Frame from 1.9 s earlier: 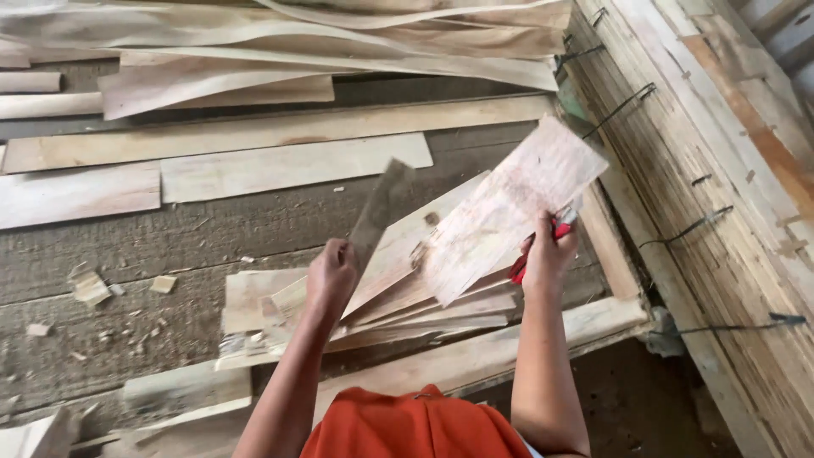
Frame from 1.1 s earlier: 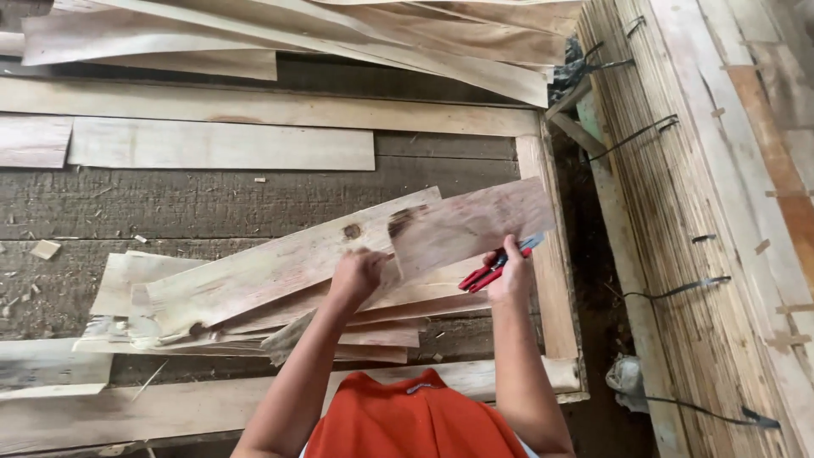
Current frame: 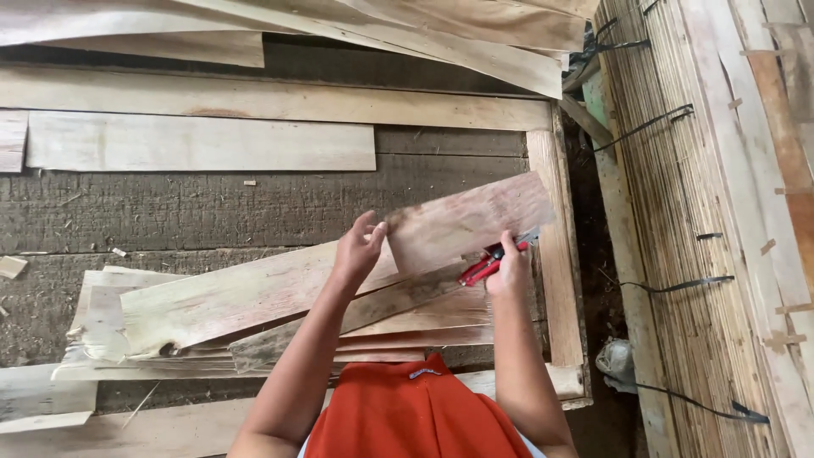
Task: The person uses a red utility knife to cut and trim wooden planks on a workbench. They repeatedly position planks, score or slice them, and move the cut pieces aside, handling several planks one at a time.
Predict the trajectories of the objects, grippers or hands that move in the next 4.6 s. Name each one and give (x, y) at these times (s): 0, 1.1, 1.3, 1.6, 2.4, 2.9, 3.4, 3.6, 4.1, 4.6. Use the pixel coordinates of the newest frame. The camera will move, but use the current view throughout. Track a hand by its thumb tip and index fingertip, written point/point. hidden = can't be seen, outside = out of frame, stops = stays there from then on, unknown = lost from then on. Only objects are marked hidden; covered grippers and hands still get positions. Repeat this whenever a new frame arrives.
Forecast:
red utility knife: (493, 261) (487, 231) (479, 249) (429, 281) (407, 290) (414, 263) (440, 258) (430, 275) (379, 272) (409, 307)
short pinkish veneer piece: (471, 223) (461, 162) (437, 173) (428, 268) (458, 313) stops
long veneer plank with a knot: (282, 285) (282, 285) (282, 285) (282, 285) (286, 290) (279, 263) (465, 200) (532, 205) (242, 180) (315, 215)
left hand: (386, 227)/(373, 214) (386, 202)/(382, 187) (353, 215)/(349, 200) (353, 268)/(358, 251) (337, 254)/(335, 252) (311, 228)/(311, 220) (420, 250)/(410, 209) (460, 270)/(423, 209) (335, 228)/(351, 219) (304, 231)/(311, 236)
right hand: (506, 230)/(508, 237) (482, 202)/(485, 209) (460, 226)/(464, 235) (419, 300)/(415, 291) (384, 299)/(358, 268) (381, 265)/(397, 267) (423, 238)/(424, 248) (417, 229)/(420, 226) (374, 256)/(362, 233) (402, 328)/(388, 309)

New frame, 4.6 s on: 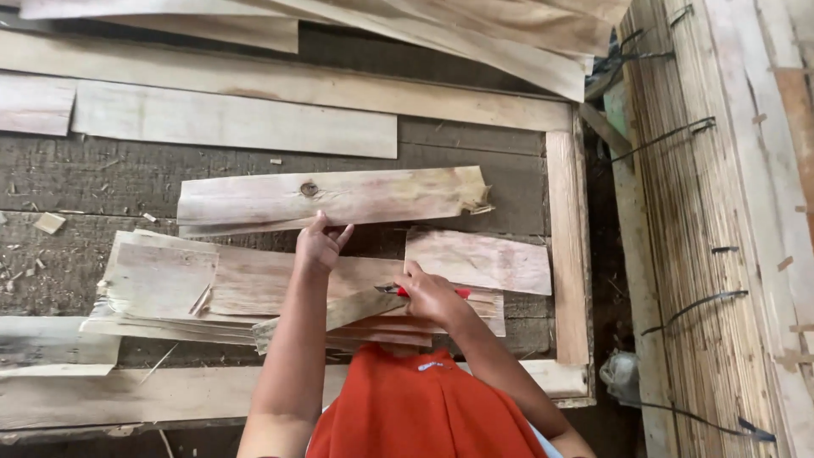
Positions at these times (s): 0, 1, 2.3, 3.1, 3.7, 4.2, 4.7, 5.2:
red utility knife: (420, 291) (438, 271) (560, 247) (492, 193) (457, 246) (459, 243) (493, 231) (478, 220)
narrow dark wooden strip: (350, 310) (350, 310) (551, 213) (470, 182) (440, 230) stops
short pinkish veneer piece: (478, 261) (475, 257) (432, 311) (422, 297) stops
left hand: (322, 213)/(328, 219) (409, 251)/(406, 234) (365, 272)/(370, 270) (415, 221)/(419, 198) (434, 219)/(433, 189) (428, 221)/(431, 190) (435, 226)/(434, 192) (435, 228)/(435, 192)
right hand: (411, 311)/(399, 292) (436, 286)/(433, 282) (526, 239)/(549, 228) (487, 196)/(484, 172) (435, 244)/(449, 212) (433, 246)/(449, 208) (483, 222)/(486, 213) (470, 205)/(471, 201)

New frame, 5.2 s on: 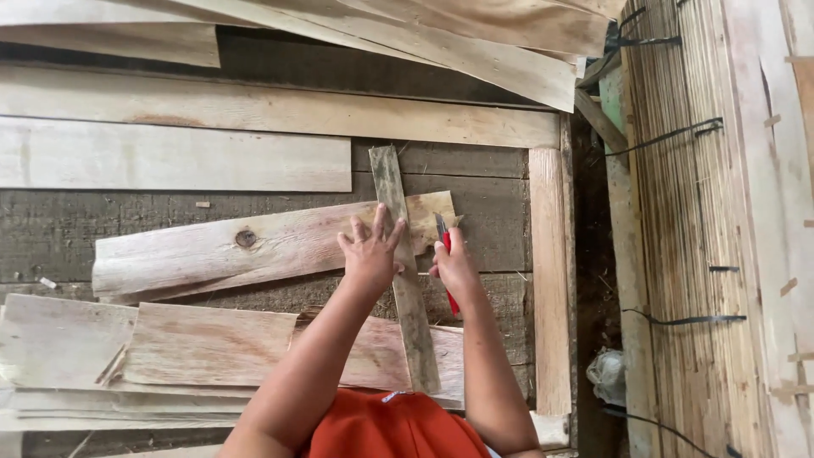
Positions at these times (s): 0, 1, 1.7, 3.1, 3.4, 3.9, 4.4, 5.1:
red utility knife: (448, 261) (426, 257) (431, 223) (429, 266) (431, 265) (433, 262) (430, 266) (425, 272)
right hand: (439, 245)/(441, 237) (409, 265)/(416, 254) (421, 226)/(426, 229) (416, 263)/(423, 253) (420, 294)/(421, 284) (424, 235)/(429, 235) (404, 214)/(410, 215) (395, 219)/(407, 227)

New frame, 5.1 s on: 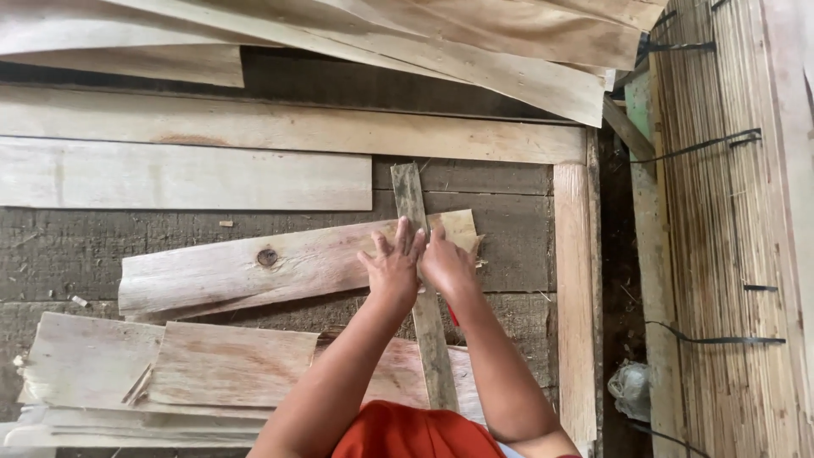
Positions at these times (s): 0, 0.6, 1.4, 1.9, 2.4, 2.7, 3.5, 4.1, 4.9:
red utility knife: (446, 295) (450, 321) hidden hidden (444, 303) (444, 313) hidden hidden (443, 286)
right hand: (416, 241)/(428, 247) (433, 277)/(443, 263) (431, 250)/(441, 248) (417, 232)/(430, 231) (423, 251)/(428, 247) (424, 257)/(430, 252) (428, 303)/(438, 279) (433, 256)/(441, 254) (416, 232)/(428, 231)

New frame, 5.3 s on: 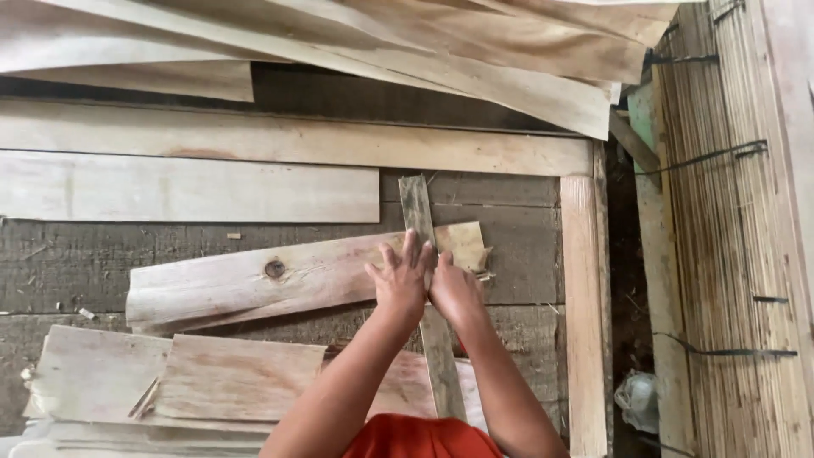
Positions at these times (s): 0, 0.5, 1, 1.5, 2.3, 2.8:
red utility knife: (457, 318) (464, 339) (470, 359) hidden hidden hidden
left hand: (418, 294)/(426, 247) (426, 303)/(426, 250) (430, 305)/(429, 250) (427, 300)/(425, 249) stops
right hand: (438, 275)/(447, 260) (445, 310)/(451, 292) (447, 323)/(452, 317) (432, 249)/(440, 246) (426, 250)/(438, 245) (441, 267)/(448, 260)

